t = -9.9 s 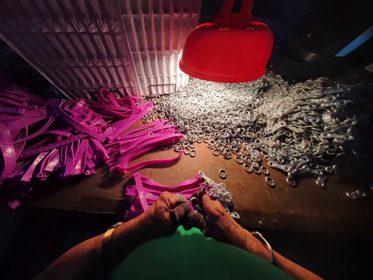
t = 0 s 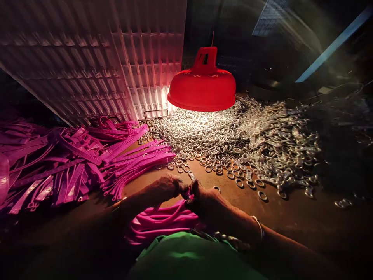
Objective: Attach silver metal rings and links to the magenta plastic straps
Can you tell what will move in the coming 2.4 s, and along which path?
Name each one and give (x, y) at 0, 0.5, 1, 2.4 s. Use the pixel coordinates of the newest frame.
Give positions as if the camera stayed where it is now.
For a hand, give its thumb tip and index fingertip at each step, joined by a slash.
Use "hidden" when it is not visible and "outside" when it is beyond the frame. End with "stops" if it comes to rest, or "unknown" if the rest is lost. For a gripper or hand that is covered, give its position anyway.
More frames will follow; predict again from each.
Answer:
magenta plastic strap: (178, 207) (185, 206) (184, 199) (186, 198)
left hand: (192, 187)/(180, 194) (192, 223)/(182, 239) (190, 213)/(185, 225) (184, 204)/(177, 215)

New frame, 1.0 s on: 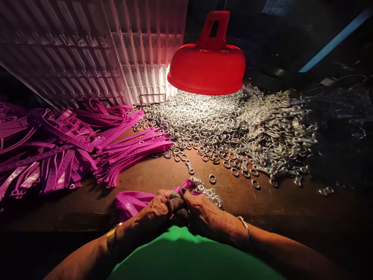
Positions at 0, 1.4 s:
left hand: (188, 201)/(183, 212) (182, 192)/(174, 203)
right hand: (184, 212)/(182, 210) (194, 167)/(194, 164)

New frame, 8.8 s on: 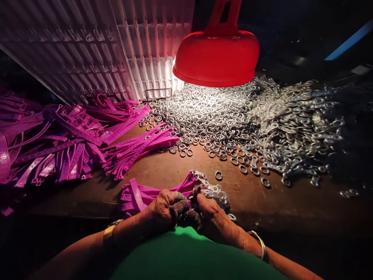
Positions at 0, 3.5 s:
left hand: (195, 204)/(182, 213) (174, 150)/(172, 156)
right hand: (187, 219)/(188, 205) (195, 124)/(192, 125)

